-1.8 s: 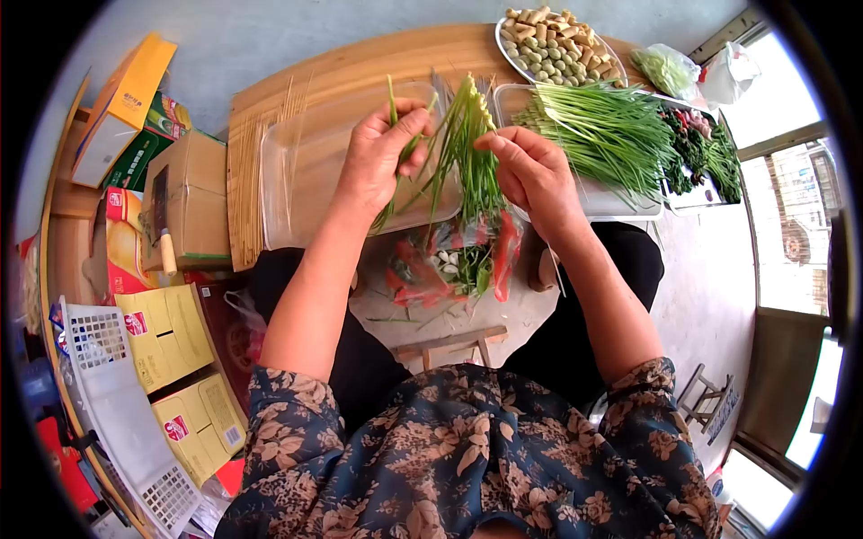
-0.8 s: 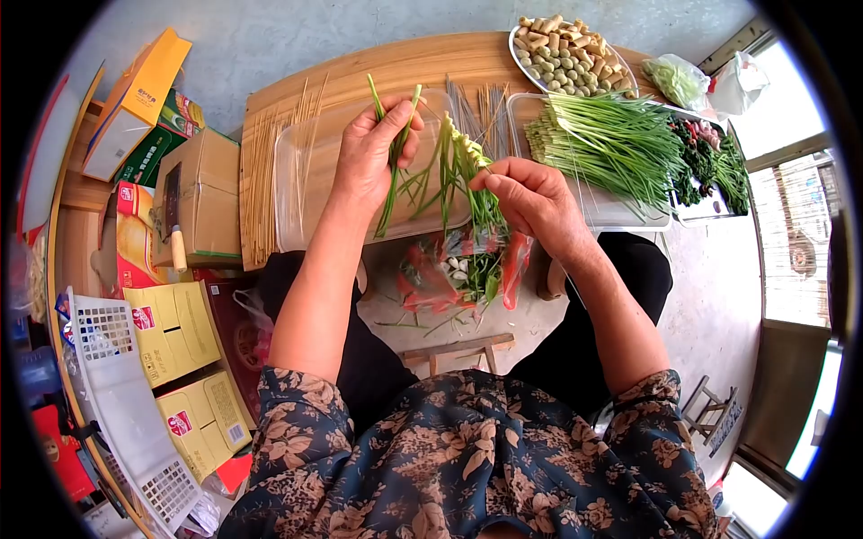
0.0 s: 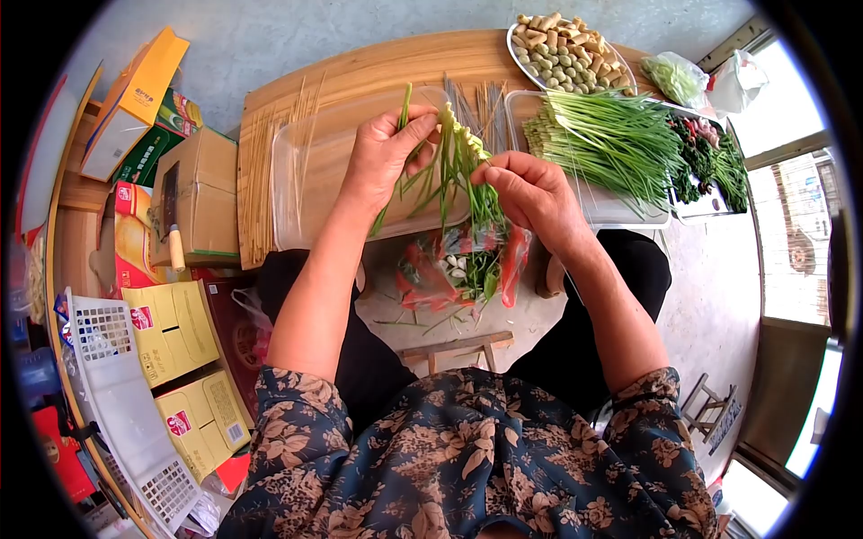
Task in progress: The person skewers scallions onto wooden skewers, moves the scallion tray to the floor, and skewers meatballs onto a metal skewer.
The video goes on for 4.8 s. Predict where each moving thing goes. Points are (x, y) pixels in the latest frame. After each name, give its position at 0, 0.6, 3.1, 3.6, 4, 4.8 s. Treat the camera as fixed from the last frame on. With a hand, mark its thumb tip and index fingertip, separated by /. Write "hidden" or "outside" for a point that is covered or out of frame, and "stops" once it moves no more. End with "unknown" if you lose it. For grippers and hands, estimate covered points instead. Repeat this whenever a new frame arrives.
skewer of scallions: (462, 164) (486, 151) (447, 165) stops
loose scallion stalks: (399, 151) (420, 166) (389, 148) (390, 149) (390, 150) (401, 158)
left hand: (429, 117)/(439, 121) (461, 157)/(469, 140) (399, 107)/(402, 99) unknown
right hand: (492, 174)/(479, 186) (500, 152)/(498, 156) (482, 179)/(471, 193) unknown

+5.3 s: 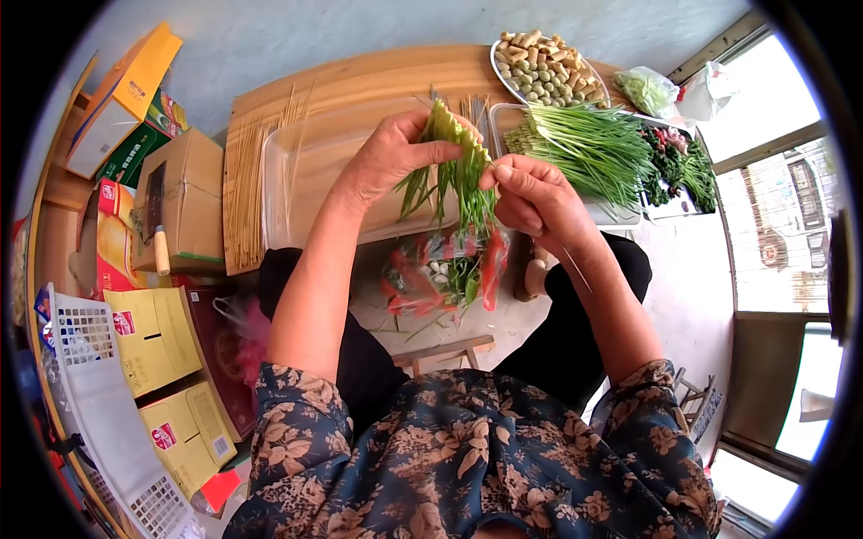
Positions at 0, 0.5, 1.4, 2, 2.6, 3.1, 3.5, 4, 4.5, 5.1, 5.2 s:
skewer of scallions: (457, 164) (404, 216) (406, 232) (405, 227) (408, 220) (403, 216) (405, 221) (404, 224) (425, 213) (713, 76) (698, 84)
left hand: (462, 151)/(470, 133) (428, 166)/(442, 155) (437, 194)/(447, 176) (414, 155)/(433, 154) (413, 152)/(436, 146) (386, 136)/(414, 129) (401, 149)/(413, 138) (410, 152)/(426, 138) (430, 162)/(441, 149) (415, 128)/(425, 126) (420, 130)/(431, 128)
right hand: (504, 167)/(486, 187) (489, 205)/(477, 219) (481, 205)/(466, 222) (490, 194)/(474, 213) (488, 195)/(470, 214) (491, 201)/(472, 220) unknown

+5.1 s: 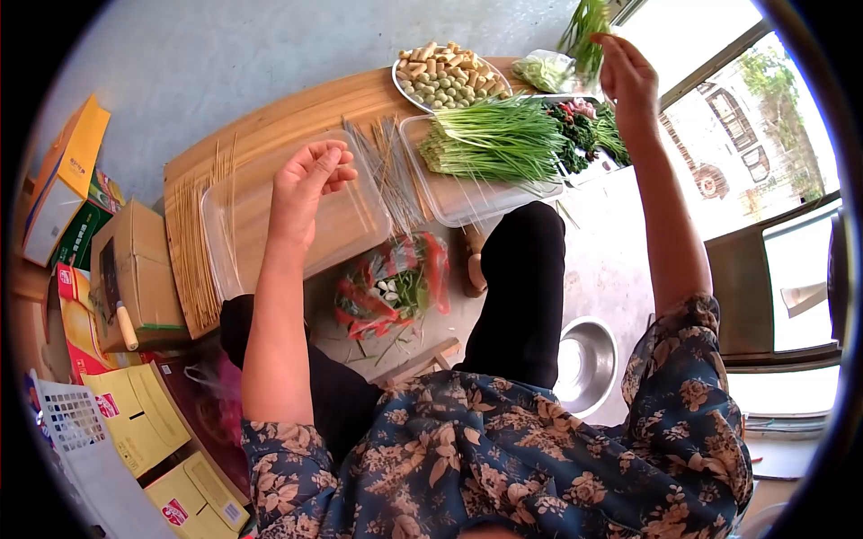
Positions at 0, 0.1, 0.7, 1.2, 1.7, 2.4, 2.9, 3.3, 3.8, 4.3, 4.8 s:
skewer of scallions: (585, 34) (578, 46) (507, 117) (505, 125) hidden hidden hidden hidden hidden hidden hidden
clear tray of scallions: (483, 159) (483, 159) (483, 159) (483, 159) (483, 159) (483, 159) (483, 159) (483, 159) (465, 155) (477, 125) (581, 155)
left hand: (332, 151)/(341, 148) (337, 152)/(346, 149) (341, 149)/(351, 150) (352, 155)/(358, 155) (357, 183)/(358, 182) (255, 204)/(260, 201) (254, 212)/(258, 210) (255, 214)/(259, 211) (246, 217)/(251, 214) (250, 214)/(255, 213) (241, 218)/(245, 215)
right hand: (606, 43)/(592, 38) (549, 58)/(543, 60) (471, 130)/(471, 135) (453, 138)/(462, 139) (485, 236)/(483, 229) (524, 222)/(518, 221) (493, 193)/(488, 198) (492, 201)/(492, 193) (506, 207)/(503, 196) (521, 174)/(512, 173) (590, 212)/(580, 209)

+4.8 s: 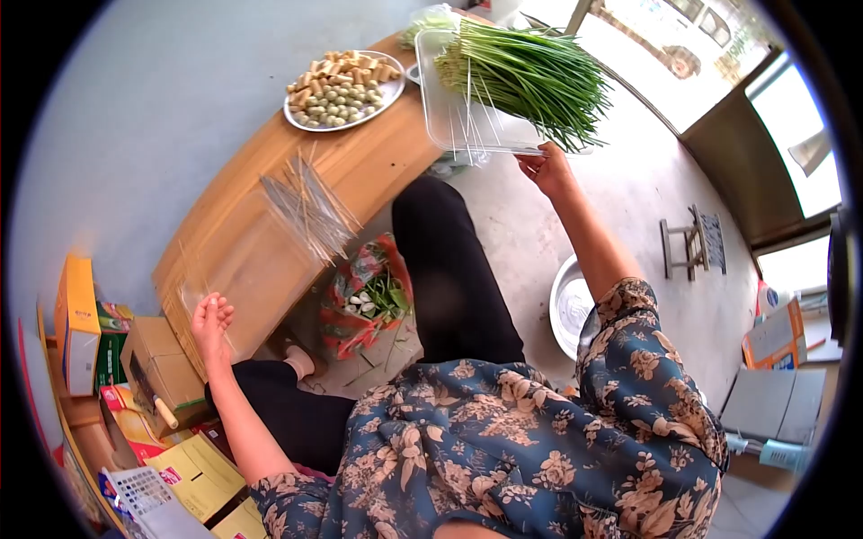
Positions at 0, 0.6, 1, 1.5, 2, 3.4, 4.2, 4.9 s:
clear tray of scallions: (502, 92) (601, 255) (594, 294) (590, 300) stops
left hand: (212, 299)/(216, 295) (220, 300)/(223, 298) (232, 305)/(236, 303) (239, 310)/(243, 308) unknown
right hand: (539, 145)/(529, 146) (596, 303)/(591, 301) (588, 335)/(583, 335) (580, 343)/(575, 341) (579, 345)/(573, 342) stops

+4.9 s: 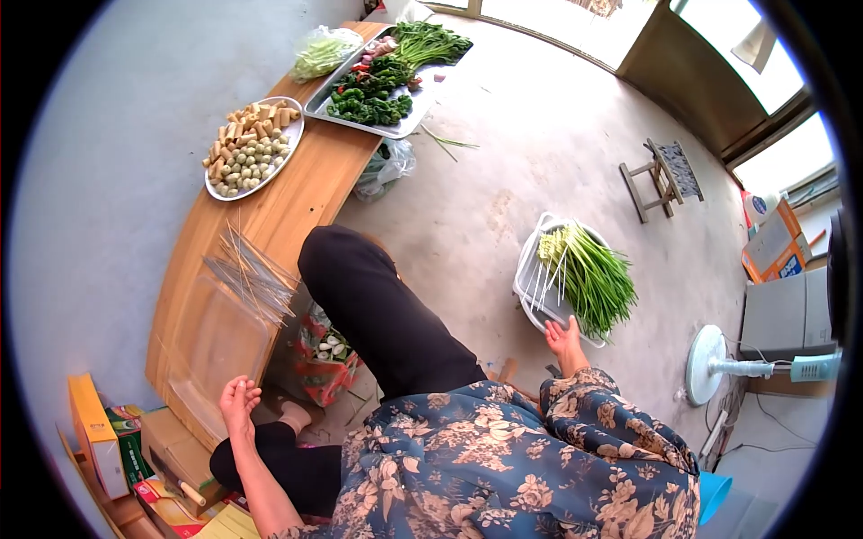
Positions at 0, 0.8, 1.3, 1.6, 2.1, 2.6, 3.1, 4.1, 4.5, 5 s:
clear tray of scallions: (566, 278) (556, 283) (452, 343) stops
round plate of meatballs and rolls: (254, 148) (254, 148) (254, 148) (254, 148) (254, 148) (254, 148) (258, 146) (255, 153) (226, 180) (166, 318)
left hand: (240, 381)/(244, 378) (206, 362)/(211, 357) (204, 353)/(207, 348) (204, 349)/(207, 344) (216, 346)/(217, 342) (219, 346)/(220, 343) (221, 345)/(220, 342) (221, 338)/(223, 334) (194, 332)/(197, 325) (147, 390)/(156, 365)
right hand: (572, 315)/(558, 321) (525, 302)/(525, 318) (280, 177)/(282, 184) (281, 178)/(280, 185) (280, 171)/(289, 172) (281, 165)/(286, 168) (285, 164)/(286, 168) (271, 172)/(271, 176) (250, 190)/(248, 189) (200, 309)/(195, 306)

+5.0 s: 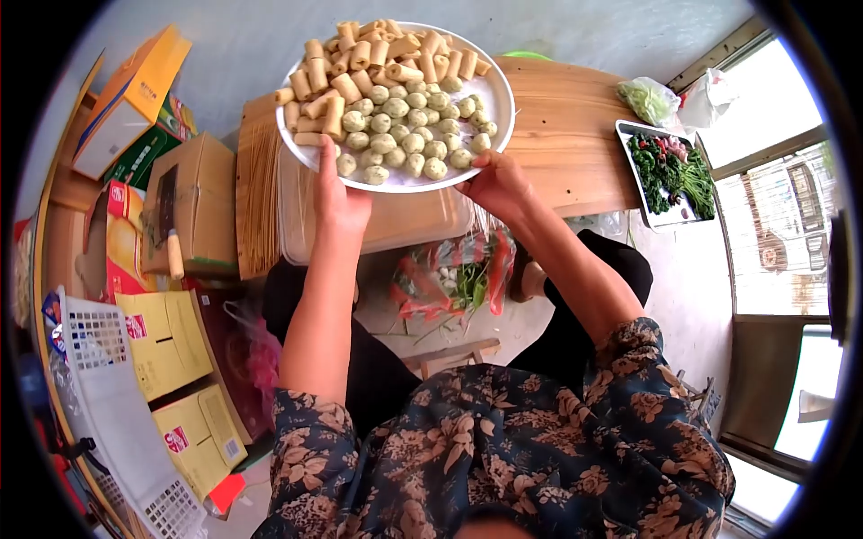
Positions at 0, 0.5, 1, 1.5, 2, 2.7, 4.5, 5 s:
round plate of meatballs and rolls: (395, 106) (318, 116) (280, 120) (280, 121) (302, 120) (319, 132) (351, 158) (351, 154)
empty clear plastic tray: (375, 209) (375, 209) (383, 191) (509, 154) (592, 174) (572, 155) (570, 141) (570, 141)
left hand: (319, 138)/(342, 127) (231, 186)/(255, 155) (207, 205)/(226, 173) (202, 205)/(220, 175) (214, 198)/(237, 168) (221, 193)/(248, 170) (264, 197)/(289, 201) (243, 216)/(251, 198)
right hand: (475, 159)/(457, 144) (431, 253)/(421, 266) (416, 233)/(409, 241) (561, 210)/(553, 215) (621, 230)/(613, 231) (599, 211)/(590, 216) (593, 228)/(580, 230) (582, 220)/(576, 219)

